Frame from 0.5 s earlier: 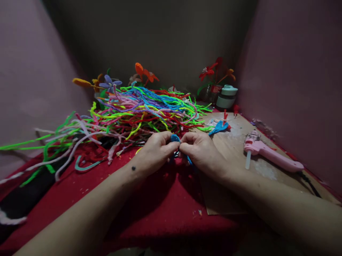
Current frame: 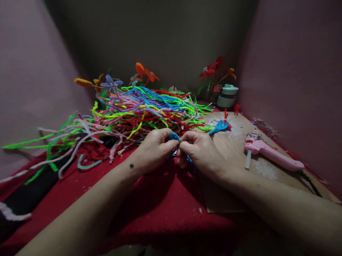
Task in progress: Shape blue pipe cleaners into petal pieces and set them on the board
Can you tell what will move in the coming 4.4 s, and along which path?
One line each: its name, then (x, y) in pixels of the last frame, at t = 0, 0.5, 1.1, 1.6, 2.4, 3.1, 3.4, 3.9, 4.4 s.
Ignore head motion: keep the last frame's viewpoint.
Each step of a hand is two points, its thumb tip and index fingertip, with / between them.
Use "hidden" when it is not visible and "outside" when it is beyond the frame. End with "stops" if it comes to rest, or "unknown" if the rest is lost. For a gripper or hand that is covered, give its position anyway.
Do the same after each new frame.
blue pipe cleaner petal: (176, 140) (174, 141) (176, 150) (174, 147) (179, 136) (179, 137) (181, 134) stops
left hand: (177, 144)/(175, 149) (176, 144)/(176, 145) (177, 140)/(173, 144) (176, 141)/(173, 145) (158, 121)/(156, 130) (170, 143)/(167, 151) (170, 144)/(170, 151) (175, 142)/(165, 155) (174, 128)/(175, 133)
right hand: (181, 148)/(179, 146) (171, 151)/(175, 151) (170, 151)/(174, 159) (172, 150)/(180, 160) (177, 135)/(182, 145) (178, 141)/(183, 148) (177, 137)/(185, 146) (178, 135)/(185, 144) (178, 136)/(182, 144)

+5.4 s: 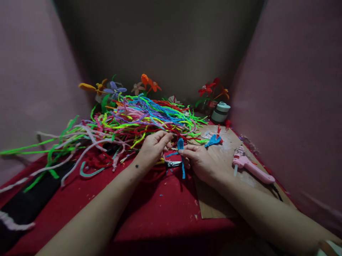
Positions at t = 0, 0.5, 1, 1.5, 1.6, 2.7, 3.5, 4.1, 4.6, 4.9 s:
left hand: (174, 135)/(174, 142) (186, 154)/(183, 154) (186, 155)/(182, 157) (182, 152)/(180, 151) (182, 152)/(180, 152) (179, 154)/(183, 155) (183, 158)/(180, 163) (177, 155)/(175, 159) (183, 153)/(182, 161) (184, 157)/(177, 164)

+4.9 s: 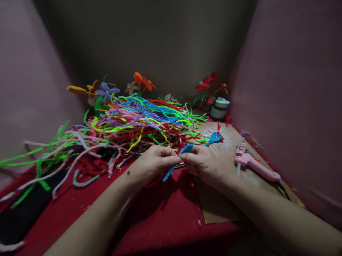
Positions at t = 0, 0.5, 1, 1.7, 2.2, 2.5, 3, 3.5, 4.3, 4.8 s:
blue pipe cleaner petal: (183, 151) (182, 149) (188, 146) (186, 147) (184, 151) (177, 150) (179, 149) (180, 156) (208, 130) (212, 138)
left hand: (183, 160)/(176, 168) (177, 156)/(177, 165) (182, 156)/(178, 165) (181, 161)/(180, 171) (184, 154)/(183, 153) (181, 151)/(178, 154) (180, 154)/(179, 156) (186, 162)/(180, 168) (211, 137)/(209, 143) (206, 138)/(203, 145)
right hand: (181, 157)/(187, 159) (180, 155)/(183, 159) (184, 148)/(191, 156) (183, 149)/(189, 157) (177, 159)/(180, 164) (175, 163)/(178, 171) (175, 162)/(183, 169) (182, 154)/(180, 158) (161, 226)/(177, 214) (166, 215)/(179, 208)

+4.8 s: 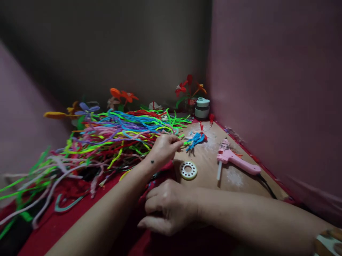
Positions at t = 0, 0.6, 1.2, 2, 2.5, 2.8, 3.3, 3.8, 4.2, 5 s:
long blue pipe cleaner: hidden hidden hidden hidden (112, 114) (88, 102) (157, 161) (149, 158) (135, 159) (130, 115)
left hand: (183, 143)/(181, 151) (128, 115)/(132, 114) (113, 120)/(121, 120) (112, 104)/(118, 107) (109, 111)/(111, 110) (90, 104)/(94, 106) (145, 172)/(151, 165) (137, 168)/(140, 164) (127, 164)/(128, 161) (117, 164)/(117, 160)
right hand: (137, 232)/(155, 222) (136, 238)/(153, 231) (137, 233)/(153, 229) (137, 234)/(151, 228) (137, 232)/(153, 229) (136, 222)/(154, 223) (169, 133)/(160, 146) (172, 132)/(164, 145) (160, 155)/(162, 154) (160, 153)/(161, 155)

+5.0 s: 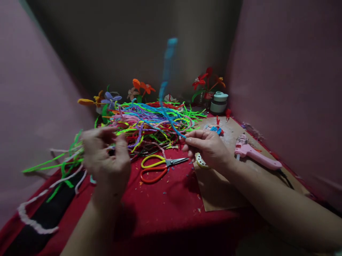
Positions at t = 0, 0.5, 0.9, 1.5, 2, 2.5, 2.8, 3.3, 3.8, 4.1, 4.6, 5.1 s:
long blue pipe cleaner: (161, 102) (145, 130) (176, 103) (197, 109) (194, 101) (182, 93) (180, 92) (184, 99) (186, 107) (181, 101) stops
scissors with yellow and red handles: (167, 163) (167, 163) (166, 164) (152, 146) (163, 149) (166, 149) (166, 150) (166, 151) stops
left hand: (151, 143)/(149, 141) (168, 132)/(170, 139) (163, 165)/(162, 166) (147, 155)/(147, 159) (153, 155)/(155, 157) (155, 156)/(157, 156) (154, 156)/(157, 157) (155, 157)/(158, 159) (155, 159)/(158, 161) (157, 158)/(160, 160) (155, 157)/(156, 158) (151, 159)/(155, 160)
right hand: (186, 139)/(186, 141) (177, 155)/(179, 157) (185, 144)/(186, 142) (187, 140)/(188, 140) (185, 144)/(187, 142) (182, 149)/(180, 146) (181, 149)/(180, 148) (181, 151)/(181, 150) (180, 151)/(183, 149) stops

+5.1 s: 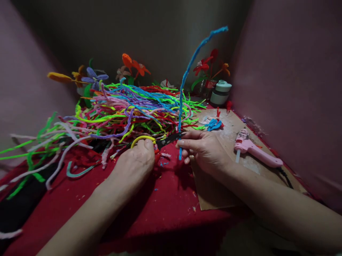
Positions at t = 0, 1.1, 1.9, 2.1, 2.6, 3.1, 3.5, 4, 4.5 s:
long blue pipe cleaner: (184, 80) (160, 108) (150, 107) (151, 106) (150, 107) (151, 104) (153, 104) (154, 114) (177, 106)
scissors with yellow and red handles: (158, 145) (144, 114) (144, 115) (151, 130) (160, 143) (159, 143) (159, 142) (161, 144) hidden
left hand: (141, 151)/(147, 152) (173, 135)/(161, 125) (164, 131)/(156, 129) (148, 143)/(146, 141) (144, 150)/(146, 153) (143, 151)/(145, 153) (143, 151)/(145, 153) (145, 153)/(148, 156) unknown
right hand: (178, 143)/(182, 140) (172, 153)/(171, 154) (178, 142)/(182, 148) (184, 133)/(186, 137) (187, 134)/(185, 134) (187, 135)/(185, 135) (187, 136)/(188, 138) (186, 137)/(192, 142) (187, 126)/(186, 131)

